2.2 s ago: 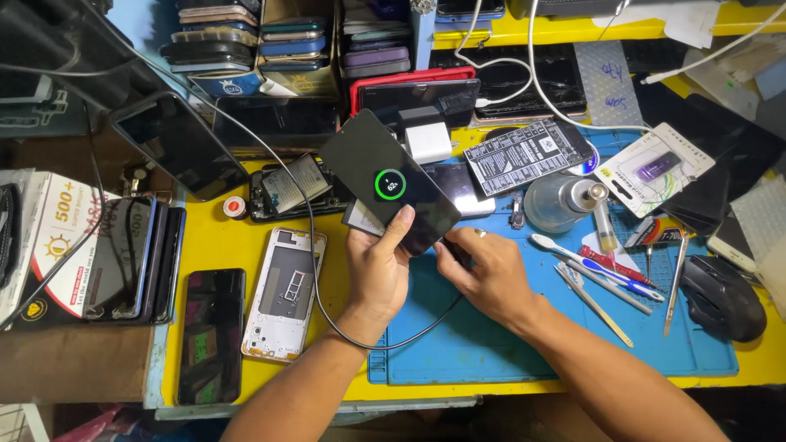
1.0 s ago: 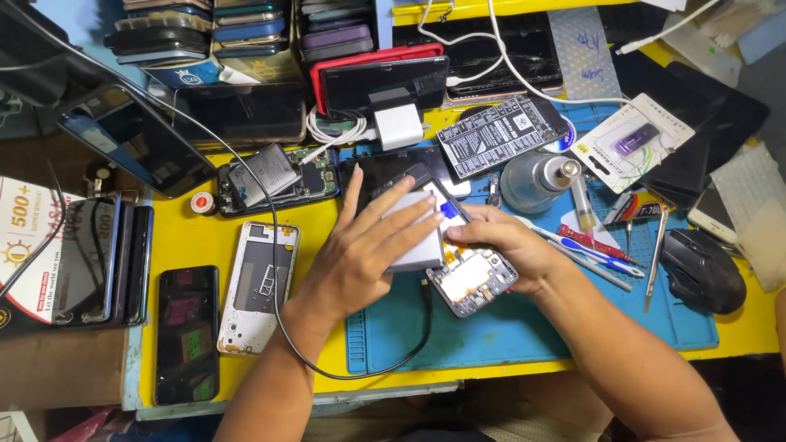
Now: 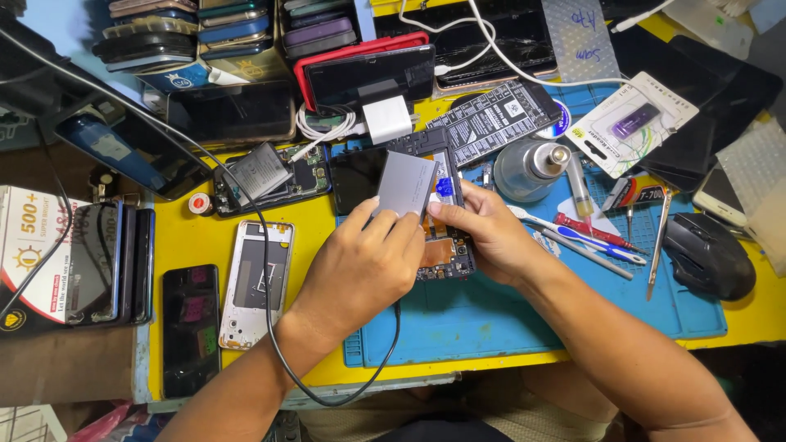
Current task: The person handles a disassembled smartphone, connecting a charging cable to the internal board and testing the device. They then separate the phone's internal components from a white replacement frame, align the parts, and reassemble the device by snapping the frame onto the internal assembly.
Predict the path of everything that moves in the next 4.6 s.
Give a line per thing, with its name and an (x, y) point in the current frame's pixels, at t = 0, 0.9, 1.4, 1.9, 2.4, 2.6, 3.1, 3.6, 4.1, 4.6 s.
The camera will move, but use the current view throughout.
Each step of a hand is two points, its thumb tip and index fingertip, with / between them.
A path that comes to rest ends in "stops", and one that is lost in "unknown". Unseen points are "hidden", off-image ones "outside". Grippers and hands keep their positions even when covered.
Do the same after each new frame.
black smartphone with exposed internals: (435, 206) (436, 213) (427, 212) (497, 172) (456, 248) (443, 248) (418, 184) (406, 230) (418, 235) (424, 240)
silver phone battery: (405, 188) (406, 196) (389, 201) (434, 141) (475, 134) stops
left hand: (403, 248)/(418, 233) (422, 230)/(406, 198) (391, 201)/(372, 157) (442, 134)/(420, 104) (376, 129)/(437, 165) (412, 216)/(421, 189) (427, 236)/(416, 178) (399, 223)/(406, 207) (409, 240)/(414, 231) (416, 251)/(413, 239)
right hand: (426, 201)/(419, 194) (427, 205)/(417, 200) (422, 201)/(416, 205) (505, 166)/(498, 163) (454, 239)/(432, 236) (469, 162)/(430, 232) (455, 199)/(443, 157) (445, 234)/(432, 206) (441, 246)/(435, 231) (440, 248)/(435, 232)

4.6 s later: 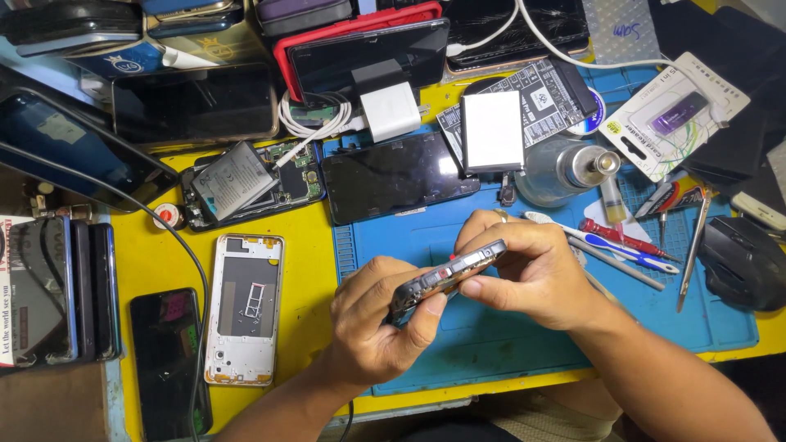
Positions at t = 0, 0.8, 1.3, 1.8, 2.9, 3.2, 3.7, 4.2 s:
black smartphone with exposed internals: (445, 280) (471, 330) (455, 297) (438, 280) (352, 179) (303, 154) (303, 170) (328, 176)
black charging cable: (205, 307) (205, 307) (205, 307) (205, 307) (205, 307) (203, 374) (247, 341) (246, 330)
left hand: (436, 296)/(431, 280) (437, 353)/(449, 307) (441, 308)/(441, 286) (430, 296)/(423, 294) (366, 202)/(369, 184) (326, 194)/(327, 193) (333, 191)/(326, 181) (353, 207)/(349, 189)
right hand: (463, 287)/(456, 268) (473, 322)/(459, 301) (461, 293)/(457, 284) (457, 282)/(452, 274) (392, 311)/(402, 327) (334, 370)/(356, 348) (414, 295)/(417, 269) (416, 266)/(418, 240)

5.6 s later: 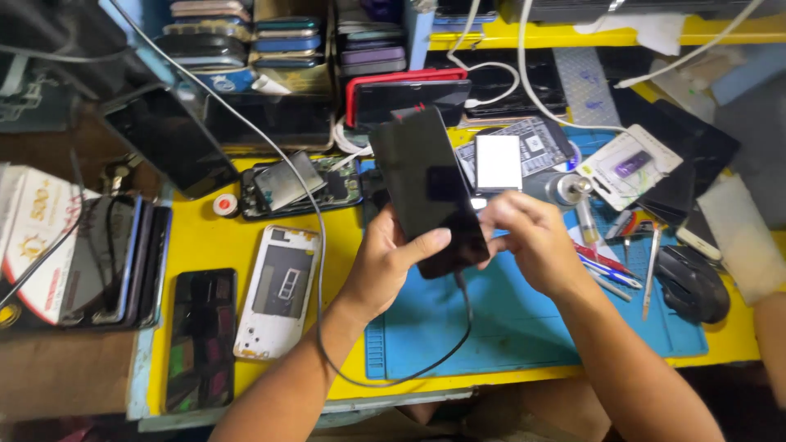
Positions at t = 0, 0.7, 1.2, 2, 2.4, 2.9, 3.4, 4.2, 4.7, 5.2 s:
black smartphone with exposed internals: (429, 192) (456, 221) (463, 225) (466, 218) (468, 218) (424, 183) (457, 207) (442, 196) (486, 239) (481, 243)
left hand: (445, 234)/(431, 202) (458, 254)/(452, 231) (471, 263)/(460, 244) (470, 254)/(464, 229) (478, 251)/(464, 243) (443, 216)/(433, 208) (473, 237)/(464, 224) (457, 220)/(449, 221) (486, 272)/(484, 252) (479, 275)/(474, 260)
right hand: (491, 204)/(478, 222) (480, 237)/(465, 225) (473, 243)/(468, 242) (479, 224)/(461, 213) (481, 233)/(467, 213) (483, 219)/(465, 215) (476, 227)/(463, 219) (468, 261)/(457, 203) (501, 228)/(486, 216) (495, 227)/(483, 218)

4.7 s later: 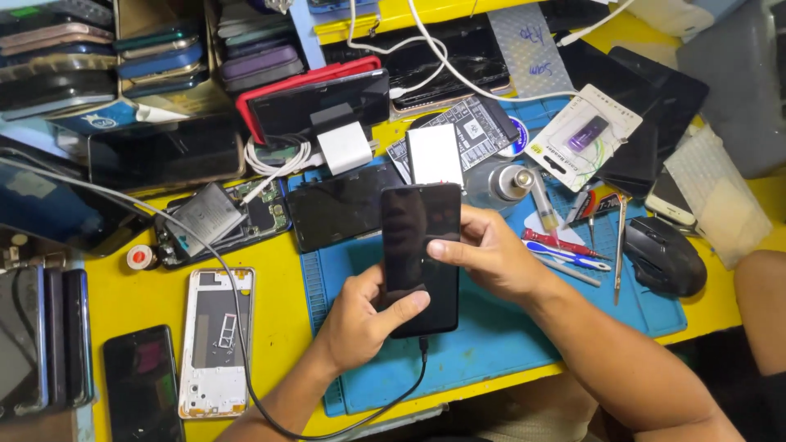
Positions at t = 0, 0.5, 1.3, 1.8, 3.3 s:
black smartphone with exposed internals: (420, 259) (419, 261) (405, 258) (417, 260) (403, 238)
left hand: (424, 297)/(426, 269) (422, 296)/(420, 275) (402, 296)/(400, 271) (424, 292)/(414, 282) (401, 271)/(395, 266)
right hand: (430, 250)/(415, 234) (427, 246)/(415, 234) (427, 245)/(411, 228) (417, 246)/(409, 237) (416, 265)/(401, 253)

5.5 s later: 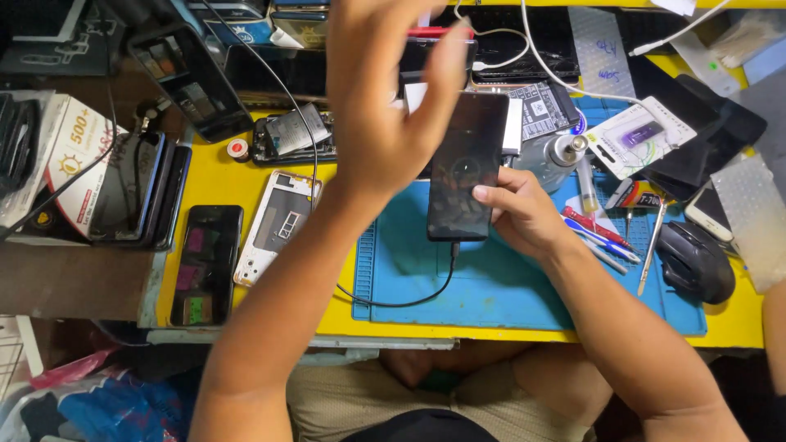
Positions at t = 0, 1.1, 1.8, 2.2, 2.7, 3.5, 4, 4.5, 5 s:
black smartphone with exposed internals: (467, 166) (467, 167) (473, 170) (471, 164) (468, 164) (473, 166) (467, 166) (466, 168) (421, 144)
right hand: (476, 193)/(463, 186) (476, 207)/(468, 189) (475, 207)/(470, 191) (477, 205)/(469, 187) (475, 200)/(472, 198) (481, 201)/(471, 191) (472, 196)/(464, 185) (473, 196)/(464, 179) (465, 190)/(462, 169)

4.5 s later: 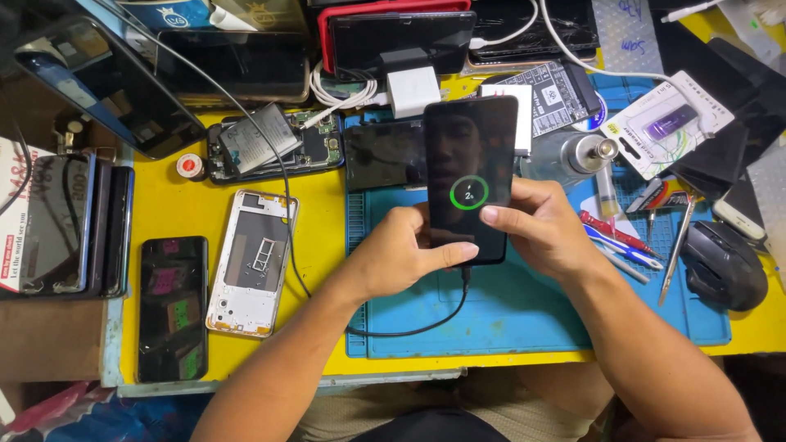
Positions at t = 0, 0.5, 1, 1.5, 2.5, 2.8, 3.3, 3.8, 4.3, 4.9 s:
black smartphone with exposed internals: (469, 182) (414, 157) (375, 154) (359, 148) (498, 318) (465, 364) (487, 317) (478, 325) (465, 335) (486, 336)
black charging cable: (290, 233) (290, 233) (433, 279) (441, 269) (518, 84) (518, 84) (518, 84) hidden hidden hidden
left hand: (473, 253)/(473, 231) (465, 225)/(461, 195) (440, 191)/(430, 167) (421, 196)/(418, 183) (468, 390)/(496, 369) (476, 411)/outside outside (423, 383)/(421, 359) (444, 354)/(448, 324) (434, 362)/(449, 321)
right hand: (480, 216)/(467, 196) (472, 214)/(465, 184) (461, 210)/(468, 194) (543, 183)/(540, 177) (506, 312)/(450, 272) (485, 333)/(474, 308) (499, 298)/(496, 279) (488, 314)/(487, 287) (488, 313)/(479, 286) (513, 348)/(495, 313)

